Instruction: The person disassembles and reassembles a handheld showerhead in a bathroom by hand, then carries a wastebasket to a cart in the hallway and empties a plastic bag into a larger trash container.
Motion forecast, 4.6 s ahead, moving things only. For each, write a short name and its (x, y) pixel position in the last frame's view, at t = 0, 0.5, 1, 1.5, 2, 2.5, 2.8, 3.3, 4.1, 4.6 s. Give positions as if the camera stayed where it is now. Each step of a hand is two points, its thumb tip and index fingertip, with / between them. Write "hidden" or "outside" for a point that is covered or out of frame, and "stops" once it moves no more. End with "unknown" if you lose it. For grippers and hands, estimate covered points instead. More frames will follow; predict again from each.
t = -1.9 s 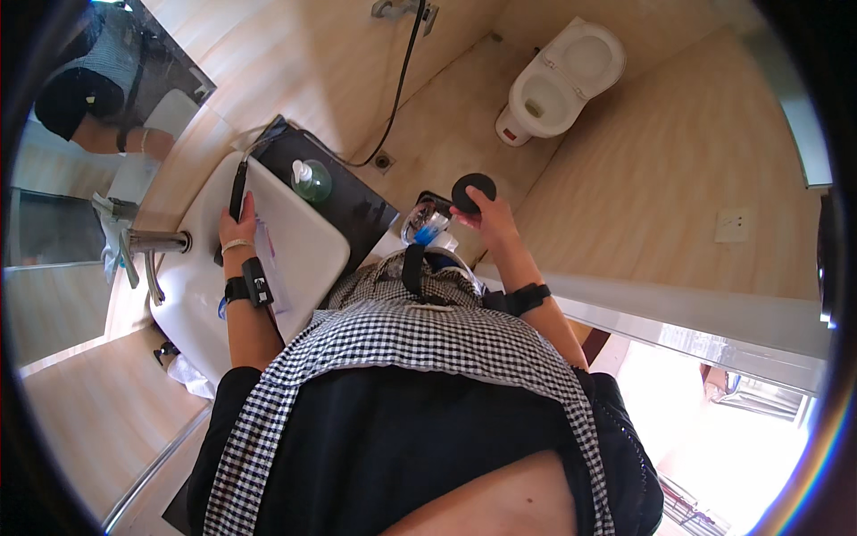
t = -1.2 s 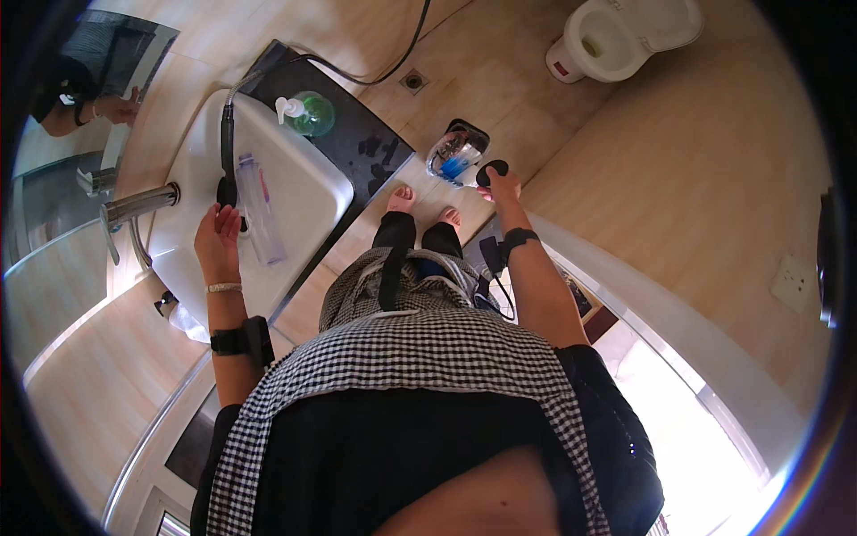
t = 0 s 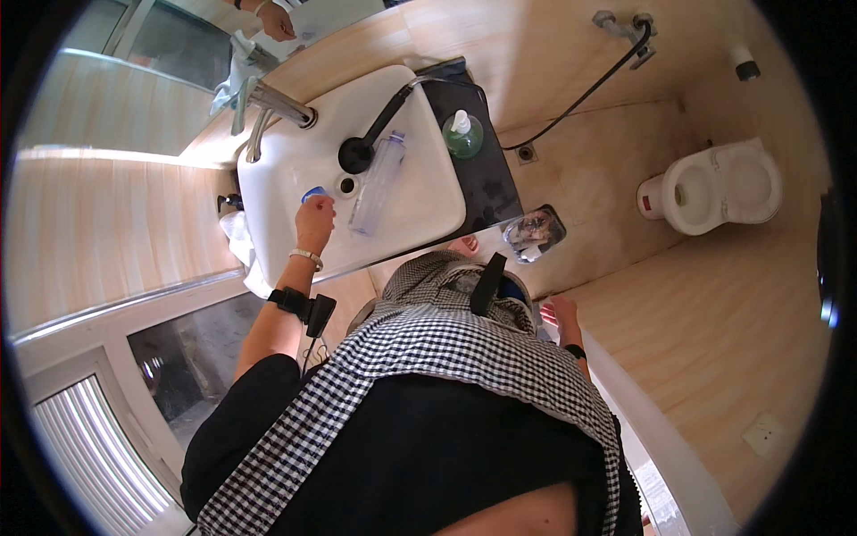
clear water bottle with blue label: (313, 196) (312, 189) (323, 199) (376, 187) (303, 174) (292, 165) (285, 159) (272, 148) (545, 238) (605, 240)
purple-tinted clear plastic bottle: (378, 185) (378, 185) (378, 185) (378, 185) hidden hidden hidden (313, 110) (601, 249) (639, 240)
small black wastebasket: (533, 233) (533, 233) (533, 233) (533, 233) (533, 233) (533, 233) (537, 209) (548, 253) (573, 322) (569, 310)
clear bin liner with trash: (530, 236) (530, 236) (530, 236) (530, 236) (530, 236) (530, 236) (534, 210) (546, 256) (572, 323) (572, 309)
large juice bottle with orange label: hidden hidden hidden hidden (502, 207) (502, 207) (502, 207) (510, 237) (539, 293) (534, 274)
left hand: (326, 199)/(326, 203) (317, 191)/(291, 190) (330, 206)/(320, 201) (380, 204)/(359, 185) (317, 189)/(296, 169) (238, 195)/(244, 196) (254, 191)/(256, 191) (286, 158)/(252, 141) (534, 244)/(544, 219) (604, 248)/(601, 235)
right hand: (551, 296)/(546, 300) (553, 293)/(548, 295) (539, 298)/(535, 303) (537, 286)/(532, 288) (507, 278)/(504, 279) (494, 255)/(494, 253) (495, 253)/(495, 253) (496, 290)/(492, 291) (506, 335)/(504, 333) (504, 316)/(502, 312)

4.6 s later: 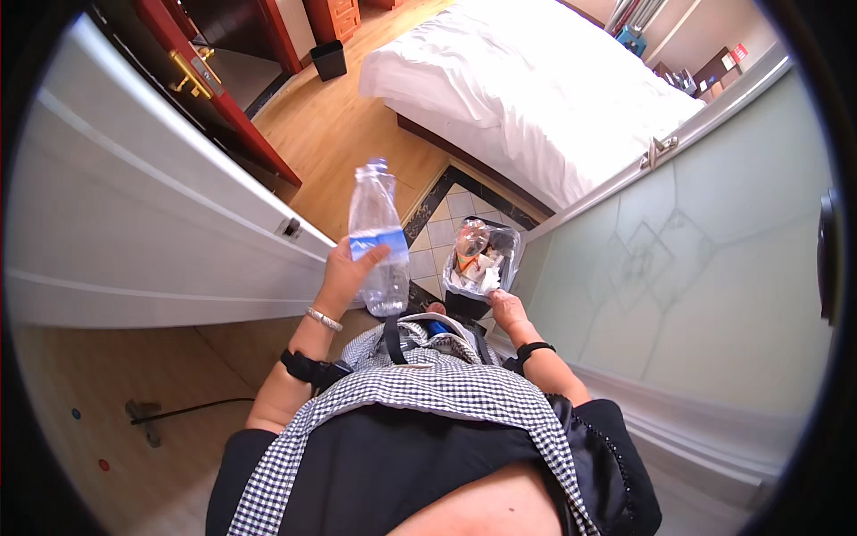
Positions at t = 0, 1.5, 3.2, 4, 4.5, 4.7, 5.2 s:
clear water bottle with blue label: (378, 244) (235, 223) (153, 116) (103, 129) (117, 109) (120, 88) (119, 91)
purple-tinted clear plastic bottle: (382, 201) (208, 171) (133, 91) (87, 103) (103, 85) (110, 69) (107, 72)
small black wastebasket: (479, 265) (303, 129) (225, 69) (177, 58) (178, 46) (175, 40) (175, 50)
clear bin liner with trash: (479, 261) (303, 128) (221, 64) (174, 52) (177, 41) (174, 35) (174, 47)
large juice bottle with orange label: (470, 245) (286, 140) (224, 77) (184, 63) (188, 50) (184, 43) (183, 57)
left hand: (385, 248)/(380, 238) (237, 222)/(231, 231) (154, 110)/(154, 119) (105, 123)/(104, 135) (118, 104)/(117, 114) (120, 85)/(118, 94) (120, 86)/(117, 95)
right hand: (494, 300)/(490, 299) (344, 152)/(340, 151) (242, 64)/(242, 66) (189, 52)/(189, 54) (190, 43)/(191, 42) (185, 39)/(187, 37) (184, 50)/(186, 49)

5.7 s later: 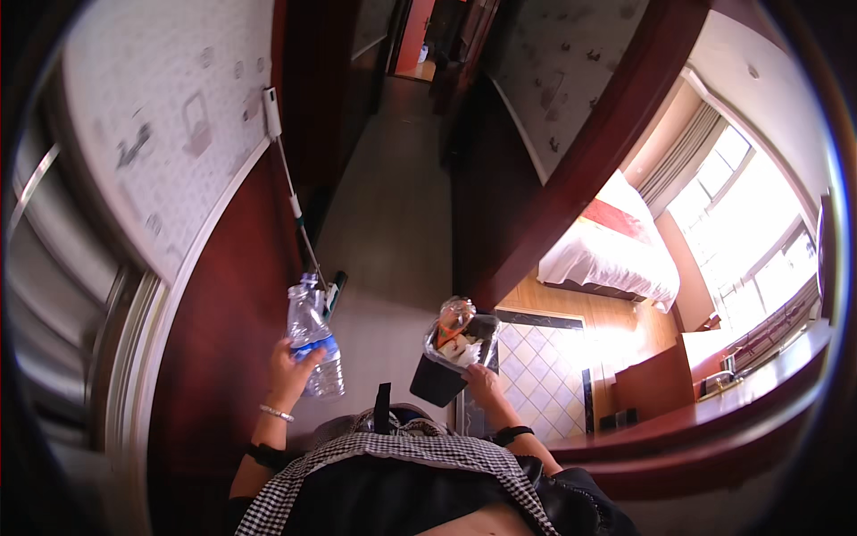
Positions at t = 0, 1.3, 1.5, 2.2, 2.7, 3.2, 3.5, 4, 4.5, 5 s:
clear water bottle with blue label: (313, 347) (329, 185) (310, 181) (336, 133) (350, 113) (359, 82) (359, 79) (338, 66) (346, 70) (348, 125)
purple-tinted clear plastic bottle: (315, 307) (331, 160) (310, 158) (340, 115) (355, 99) (359, 71) (356, 68) (330, 58) (335, 64) hidden
small black wastebasket: (454, 358) (441, 219) (421, 203) (416, 164) (406, 139) (399, 109) (404, 103) (385, 92) (368, 76) (360, 74)
clear bin liner with trash: (462, 343) (445, 207) (423, 194) (419, 156) (407, 132) (401, 103) (405, 98) (384, 87) (366, 70) (358, 68)
large juice bottle with orange label: (453, 320) (437, 192) (416, 180) (411, 145) (400, 123) (395, 96) (398, 91) (374, 83) (357, 68) (347, 65)
left hand: (323, 353)/(306, 344) (331, 185)/(320, 185) (314, 180)/(299, 179) (341, 132)/(331, 133) (353, 112)/(346, 111) (361, 82)/(356, 82) (360, 79)/(353, 80) (343, 65)/(331, 69) (349, 67)/(339, 75) (351, 120)/(346, 130)
right hand: (463, 377)/(468, 376) (449, 229)/(451, 229) (427, 214)/(430, 213) (428, 173)/(429, 174) (415, 146)/(415, 146) (410, 113)/(410, 114) (413, 107)/(414, 107) (394, 94)/(395, 95) (382, 76)/(382, 75) (374, 69)/(373, 69)

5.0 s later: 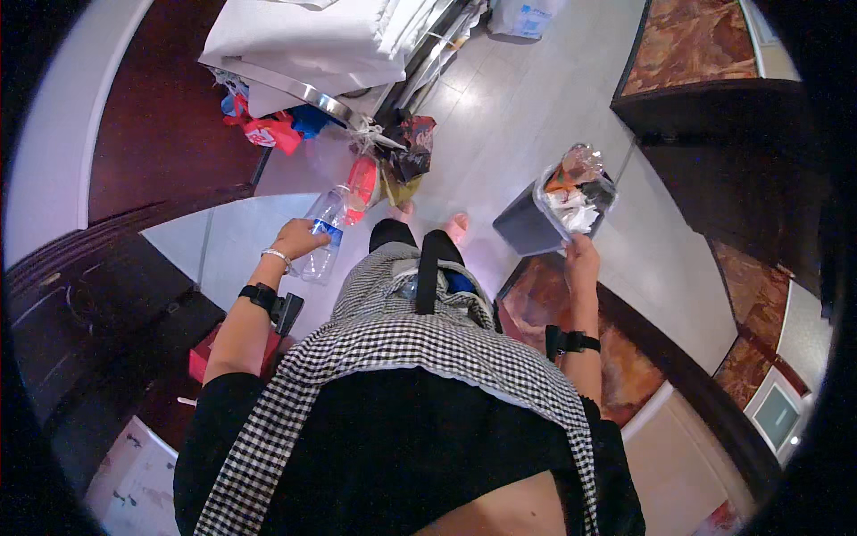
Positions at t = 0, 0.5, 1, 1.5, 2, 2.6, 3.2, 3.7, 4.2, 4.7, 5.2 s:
clear water bottle with blue label: (323, 233) (459, 138) (492, 42) (469, 12) (471, 16) (507, 15) (508, 12) (489, 11) (496, 20) hidden hidden
small black wastebasket: (554, 209) (588, 195) (624, 152) (636, 117) (614, 63) (616, 70) (612, 61) (611, 56) (608, 64) (616, 18) (601, 4)
clear bin liner with trash: (574, 198) (601, 189) (634, 146) (644, 116) (623, 67) (624, 73) (622, 64) (621, 59) (615, 65) (617, 23) (603, 10)
large juice bottle with orange label: (577, 167) (605, 159) (632, 120) (642, 96) (617, 53) (620, 60) (618, 51) (617, 46) (612, 53) (605, 3) outside
white plastic shopping bag with blue print: (525, 16) (525, 16) (525, 16) (525, 16) (525, 16) (515, 17) (510, 12) (506, 10) (495, 14) (510, 8) (510, 8)
left hand: (330, 238)/(319, 231) (459, 143)/(448, 143) (499, 48)/(480, 48) (474, 11)/(459, 13) (470, 16)/(460, 13) (509, 8)/(497, 9) (510, 13)/(499, 0) (490, 13)/(486, 16) (494, 21)/(491, 21) (596, 9)/(578, 17) (573, 41)/(576, 47)
right hand: (570, 242)/(572, 238) (593, 228)/(599, 226) (631, 185)/(635, 184) (650, 146)/(652, 144) (632, 92)/(631, 88) (634, 94)/(633, 91) (631, 84)/(631, 83) (632, 80)/(632, 79) (625, 87)/(624, 85) (639, 56)/(638, 51) (656, 36)/(651, 28)

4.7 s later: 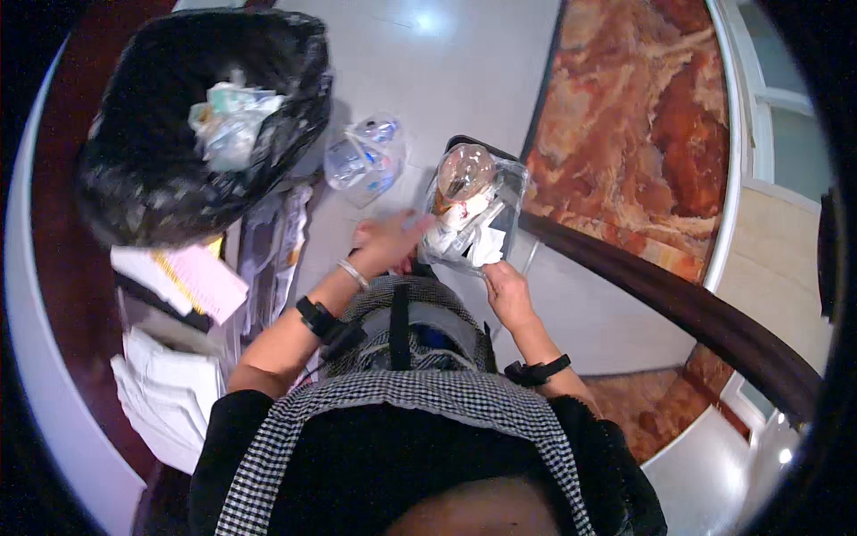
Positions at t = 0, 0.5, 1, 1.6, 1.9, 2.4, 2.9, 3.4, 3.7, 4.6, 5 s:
small black wastebasket: (474, 205) (402, 275) (386, 286) (386, 272) (391, 272) (374, 255) (370, 257) (368, 250) (361, 261) (358, 272) (366, 292)
clear bin liner with trash: (473, 216) (405, 284) (394, 298) (394, 285) (395, 281) (380, 262) (374, 264) (370, 257) (362, 265) (360, 274) (366, 293)
large juice bottle with orange label: (463, 177) (368, 255) (356, 326) (367, 306) (378, 303) (422, 251) (463, 212) (491, 182) (476, 133) (410, 111) (407, 118)
left hand: (428, 226)/(412, 224) (376, 313)/(384, 311) (355, 319)/(361, 317) (357, 303)/(360, 293) (357, 297)/(362, 290) (346, 288)/(352, 287) (341, 297)/(348, 290) (345, 304)/(350, 294) (347, 318)/(348, 307) (360, 332)/(361, 326) (354, 346)/(357, 342)
right hand: (488, 278)/(486, 273) (469, 330)/(466, 317) (396, 278)/(351, 272) (416, 284)/(365, 235) (424, 276)/(400, 234) (486, 226)/(517, 182) (552, 189)/(556, 178) (568, 178)/(553, 195) (528, 130)/(537, 149) (450, 88)/(471, 100) (437, 87)/(460, 92)

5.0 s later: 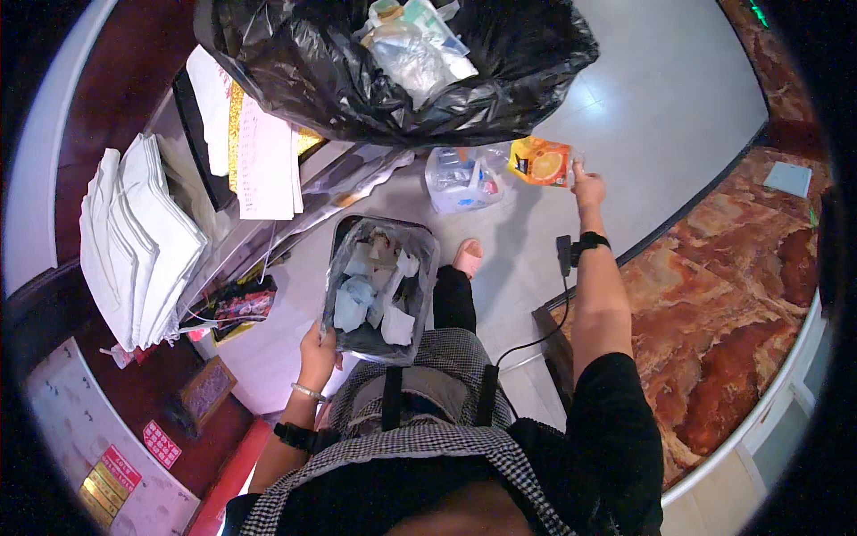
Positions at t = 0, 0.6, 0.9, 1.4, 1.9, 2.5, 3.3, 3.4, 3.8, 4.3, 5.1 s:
small black wastebasket: (380, 288) (374, 291) (382, 286) (395, 287) (455, 294) (455, 297) (471, 262) (478, 265) (524, 267) (537, 304) (516, 312)
clear bin liner with trash: (379, 289) (376, 300) (385, 295) (406, 268) (473, 222) (462, 245) (470, 222) (481, 218) (502, 246) (603, 68) (672, 161)
large juice bottle with orange label: (530, 161) (499, 162) (509, 160) (455, 198) stops
left hand: (332, 329)/(337, 327) (340, 340)/(344, 335) (345, 339)/(349, 337) (326, 331)/(334, 323) (349, 294)/(358, 279) (388, 286)/(404, 265) (385, 279)/(403, 248) (387, 283)/(406, 250) (410, 306)/(457, 284) unknown
right hand: (572, 156)/(584, 174) (511, 133)/(513, 125) (519, 139)/(530, 145) (506, 249)/(496, 247) (551, 307)/(556, 316) (449, 291)/(444, 243) (500, 343)/(508, 319) (526, 332)/(535, 309) (573, 300)/(563, 307) (570, 347)/(566, 343) (545, 346)/(541, 341)

